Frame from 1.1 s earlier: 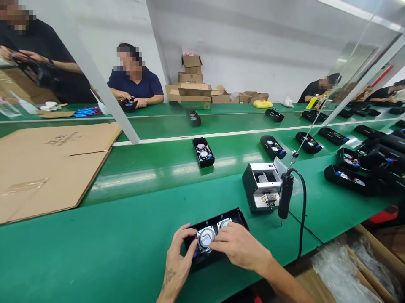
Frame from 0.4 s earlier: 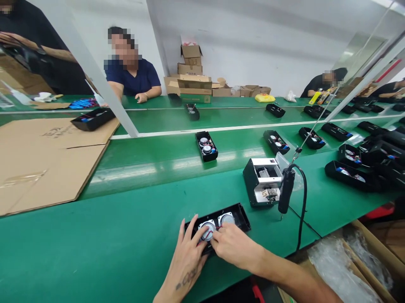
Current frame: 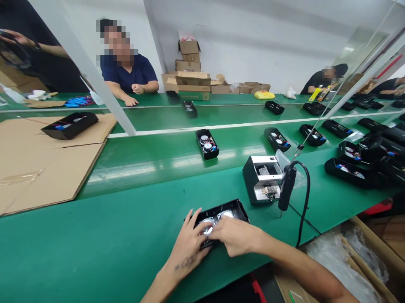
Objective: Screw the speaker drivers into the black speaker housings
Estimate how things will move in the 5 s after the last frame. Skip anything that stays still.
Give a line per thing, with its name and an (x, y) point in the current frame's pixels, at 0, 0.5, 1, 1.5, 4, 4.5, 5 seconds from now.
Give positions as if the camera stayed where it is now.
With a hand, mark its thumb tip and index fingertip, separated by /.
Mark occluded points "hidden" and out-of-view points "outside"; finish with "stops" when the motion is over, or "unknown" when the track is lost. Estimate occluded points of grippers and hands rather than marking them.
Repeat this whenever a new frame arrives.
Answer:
black speaker housing: (217, 224) (215, 215) (215, 214) (217, 224) (226, 211) (215, 217) (216, 219)
black electric screwdriver: (287, 188) (287, 188) (287, 188) (287, 188) hidden (307, 194) (306, 212)
left hand: (210, 246)/(212, 238) (207, 228)/(199, 225) (209, 226)/(199, 226) (210, 242)/(206, 242) (215, 224)/(221, 215) (201, 231)/(205, 228) (238, 250)/(236, 244)
right hand: (224, 245)/(217, 245) (209, 231)/(204, 216) (208, 228)/(202, 216) (283, 193)/(296, 186) unknown

